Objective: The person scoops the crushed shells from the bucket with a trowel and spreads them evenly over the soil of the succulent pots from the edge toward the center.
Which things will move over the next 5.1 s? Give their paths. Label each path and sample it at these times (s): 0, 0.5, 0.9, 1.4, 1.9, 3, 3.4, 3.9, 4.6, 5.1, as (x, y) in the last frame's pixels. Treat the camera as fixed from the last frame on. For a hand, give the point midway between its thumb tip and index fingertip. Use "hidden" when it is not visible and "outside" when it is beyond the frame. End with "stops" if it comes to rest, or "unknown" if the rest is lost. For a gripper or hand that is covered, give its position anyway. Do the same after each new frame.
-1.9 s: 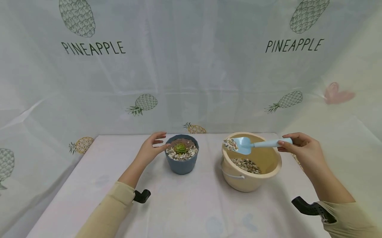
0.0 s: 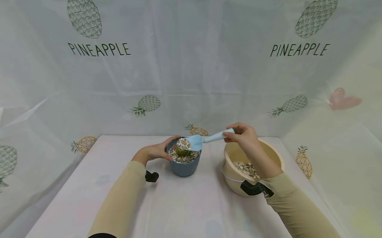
light blue trowel: (204, 140) (200, 142) (197, 144) (194, 146) (192, 146) (188, 143) (187, 141) (187, 141) (187, 141) (189, 147)
right hand: (226, 131) (222, 132) (218, 133) (213, 135) (207, 136) (200, 132) (198, 130) (196, 130) (195, 132) (195, 136)

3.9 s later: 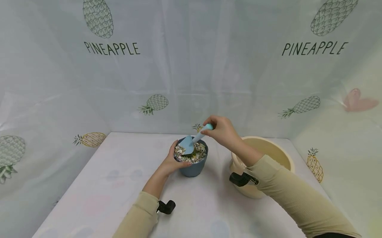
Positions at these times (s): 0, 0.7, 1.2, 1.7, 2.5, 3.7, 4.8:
light blue trowel: (194, 140) (194, 141) (196, 146) (193, 140) (204, 138) (266, 139) (266, 161)
left hand: (184, 152) (184, 151) (185, 157) (185, 155) (185, 154) (232, 148) (248, 154)
right hand: (203, 130) (202, 132) (202, 135) (199, 127) (213, 125) (289, 131) (281, 157)

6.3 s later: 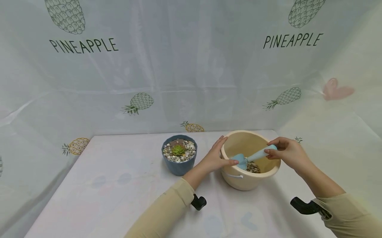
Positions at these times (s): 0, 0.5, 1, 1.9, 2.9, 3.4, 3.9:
light blue trowel: (249, 159) (250, 156) (252, 153) (256, 147) (245, 146) (224, 146) (209, 145)
left hand: (235, 149) (232, 153) (224, 151) (175, 134) (174, 139) (171, 142) (166, 150)
right hand: (270, 149) (276, 147) (279, 145) (288, 141) (275, 138) (249, 136) (232, 134)

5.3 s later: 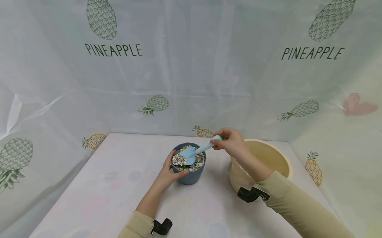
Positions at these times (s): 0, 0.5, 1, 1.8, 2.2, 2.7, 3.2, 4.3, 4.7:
light blue trowel: (196, 151) (195, 151) (192, 147) (194, 146) (196, 144) (205, 143) (233, 147) (272, 162) (263, 163)
right hand: (213, 139) (208, 140) (203, 136) (205, 135) (206, 134) (222, 134) (256, 138) (295, 159) (280, 162)

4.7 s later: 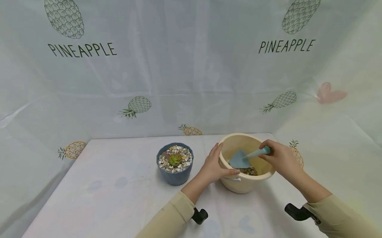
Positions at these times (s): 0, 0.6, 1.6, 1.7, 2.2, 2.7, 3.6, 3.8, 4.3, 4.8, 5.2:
light blue trowel: (248, 157) (243, 158) (245, 165) (245, 165) (247, 162) (249, 160) (254, 155) (256, 155) (258, 155) stops
right hand: (264, 154) (259, 158) (259, 157) (261, 156) (266, 149) (272, 145) (281, 144) (285, 145) (289, 151) (290, 157) (292, 157)

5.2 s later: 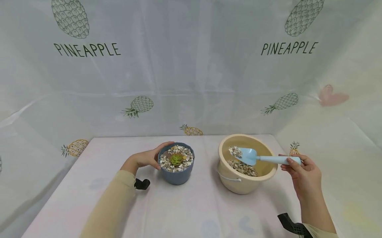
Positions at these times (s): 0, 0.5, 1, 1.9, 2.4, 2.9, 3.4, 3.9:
light blue trowel: (260, 158) (260, 158) (250, 157) (228, 154) (206, 157) (194, 159) (187, 153) (188, 151)
blue-gray succulent pot: (176, 164) (178, 165) (179, 165) (183, 168) (183, 168) (183, 169) (183, 168) hidden
left hand: (168, 157) (170, 158) (171, 161) (176, 166) stops
right hand: (293, 159) (294, 160) (284, 158) (258, 153) (231, 151) (214, 150) (201, 141) (199, 140)

